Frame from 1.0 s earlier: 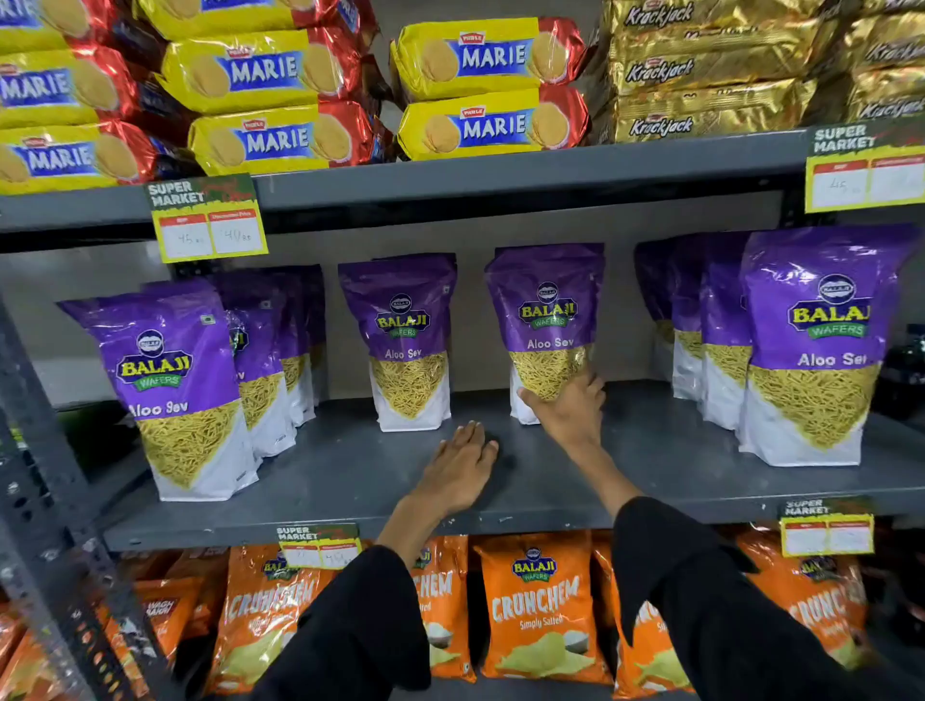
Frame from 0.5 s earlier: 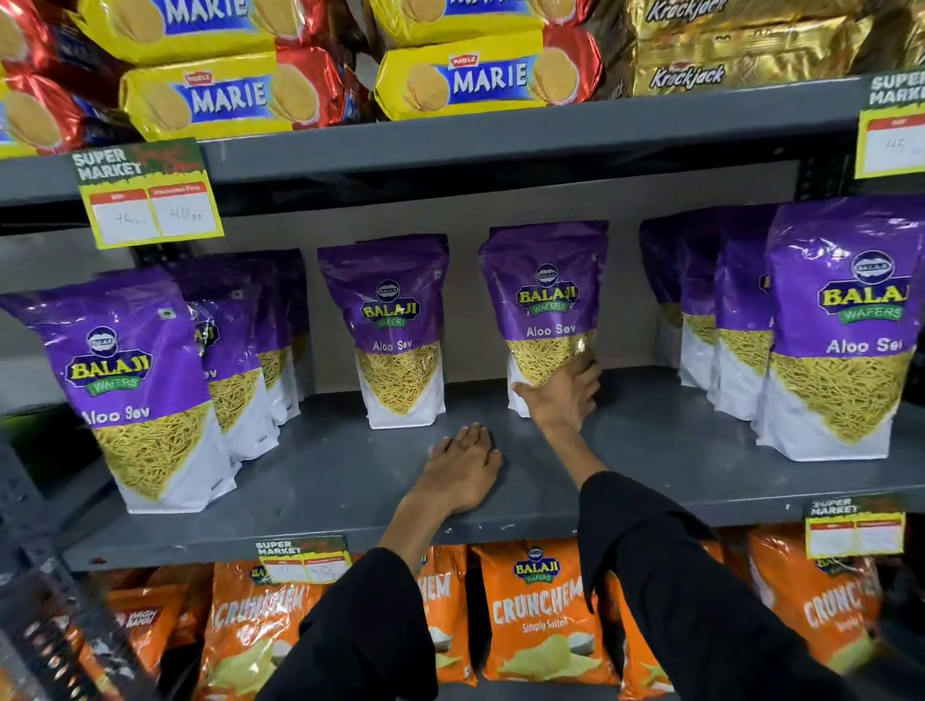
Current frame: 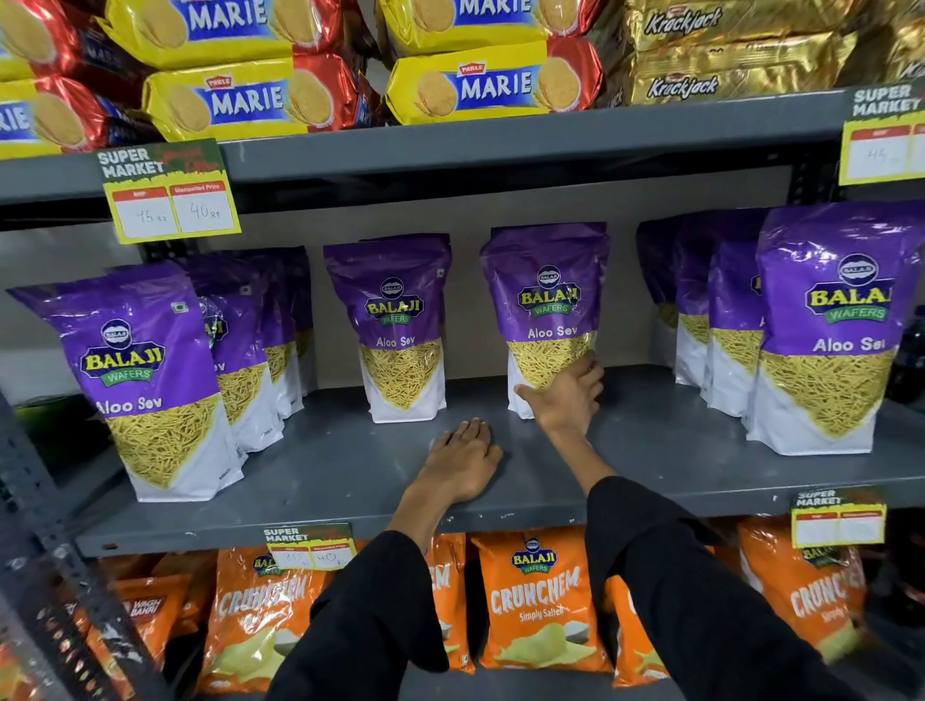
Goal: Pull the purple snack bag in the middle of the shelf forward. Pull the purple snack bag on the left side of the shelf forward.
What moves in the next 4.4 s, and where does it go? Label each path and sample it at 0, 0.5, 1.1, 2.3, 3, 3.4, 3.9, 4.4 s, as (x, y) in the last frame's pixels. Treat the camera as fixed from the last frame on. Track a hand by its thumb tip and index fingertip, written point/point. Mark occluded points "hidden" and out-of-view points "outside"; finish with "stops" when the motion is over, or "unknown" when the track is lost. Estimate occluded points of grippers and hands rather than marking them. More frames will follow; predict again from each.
purple Balaji Aloo Sev bag: (548, 321) (559, 337) (579, 356) (583, 350) (581, 344) stops
left hand: (495, 443)/(484, 421) (495, 445)/(480, 420) (495, 447)/(481, 429) (495, 454)/(478, 437) (496, 453)/(478, 431) (497, 451)/(480, 429) (453, 462)/(448, 449) (319, 454)/(317, 435)
right hand: (514, 392)/(592, 360) (520, 414)/(611, 375) (537, 446)/(635, 399) (544, 441)/(639, 401) (539, 440)/(633, 397) (535, 439)/(632, 399) (508, 460)/(549, 421) (360, 394)/(439, 363)

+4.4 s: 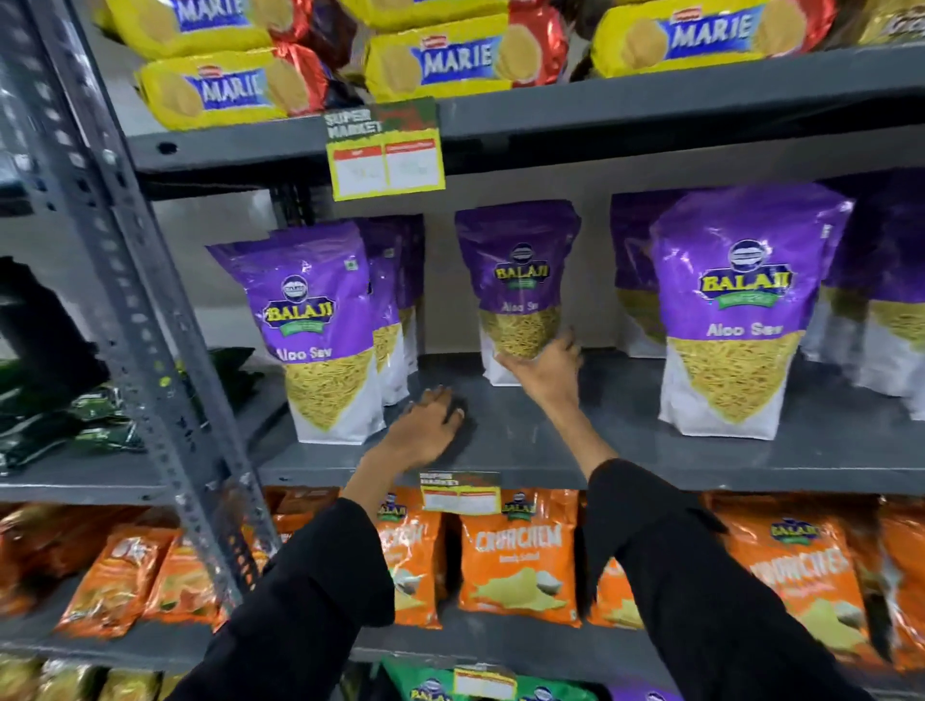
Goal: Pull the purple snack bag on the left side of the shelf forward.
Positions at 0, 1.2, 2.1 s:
purple Balaji Aloo Sev bag: (519, 293) (519, 313) (513, 325)
right hand: (496, 357)/(569, 330) (479, 386)/(566, 352) (475, 405)/(562, 368)

